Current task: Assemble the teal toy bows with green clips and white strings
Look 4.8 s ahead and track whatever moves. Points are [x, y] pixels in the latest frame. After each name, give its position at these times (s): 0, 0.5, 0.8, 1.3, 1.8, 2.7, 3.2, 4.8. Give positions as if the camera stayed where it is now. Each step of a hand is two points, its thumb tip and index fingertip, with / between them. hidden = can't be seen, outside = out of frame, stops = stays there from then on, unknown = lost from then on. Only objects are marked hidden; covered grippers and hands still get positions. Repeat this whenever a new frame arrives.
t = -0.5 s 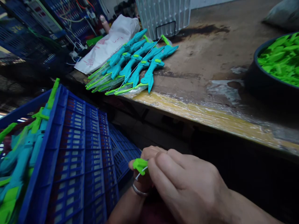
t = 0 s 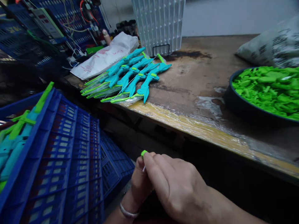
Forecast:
teal toy bow with green tips: hidden [175, 216] [179, 221] [178, 214] [174, 214] [181, 214] [181, 218] [165, 184]
white string: [144, 169] [172, 166] [175, 173] [166, 163] hidden hidden [171, 176] [177, 175]
right hand: [152, 172]/[144, 159] [177, 147]/[171, 157] [175, 149]/[173, 155] [163, 166]/[170, 167] [163, 164]/[166, 171] [168, 162]/[173, 172] [176, 166]/[168, 169] unknown

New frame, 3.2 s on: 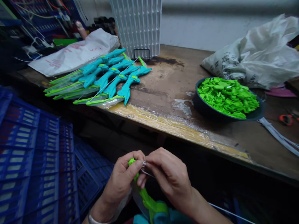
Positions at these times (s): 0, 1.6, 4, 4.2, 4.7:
teal toy bow with green tips: [156, 210] [143, 183] hidden hidden hidden
teal toy bow with green tips: hidden hidden hidden [164, 116] [162, 136]
left hand: [142, 159]/[144, 169] [149, 158]/[149, 167] unknown

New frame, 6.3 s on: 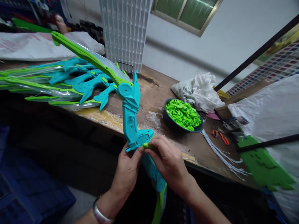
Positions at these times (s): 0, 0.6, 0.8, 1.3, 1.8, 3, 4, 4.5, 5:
teal toy bow with green tips: [140, 139] [140, 145] [139, 148] [141, 150] [142, 155] [142, 148] [148, 168] [150, 170] [149, 167]
green plastic clip: [146, 145] [147, 148] [142, 150] [143, 151] [147, 157] hidden hidden hidden hidden
left hand: [144, 145]/[142, 136] [140, 152]/[140, 138] [141, 153]/[141, 140] [143, 154]/[143, 141] [145, 160]/[144, 147] [134, 140]/[146, 137] [148, 158]/[153, 155] [151, 160]/[155, 155] [154, 167]/[152, 157]
right hand: [148, 148]/[146, 147] [150, 152]/[149, 143] [148, 151]/[145, 148] [151, 151]/[145, 148] [146, 160]/[145, 144] [180, 114]/[177, 111] [155, 178]/[154, 170] [154, 180]/[153, 175] [150, 185]/[148, 172]

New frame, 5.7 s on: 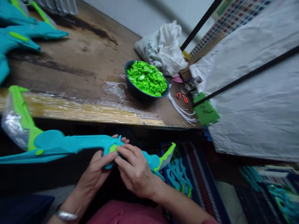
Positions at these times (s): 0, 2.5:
right hand: [124, 166]/[114, 156] [114, 166]/[113, 166]

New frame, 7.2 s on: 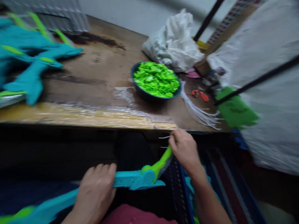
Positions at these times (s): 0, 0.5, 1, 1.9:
teal toy bow with green tips: [98, 185] [123, 188] [122, 204] outside
white string: [165, 138] [151, 145] [126, 158] outside
left hand: [109, 179]/[115, 172] [46, 166]/[15, 163] outside unknown

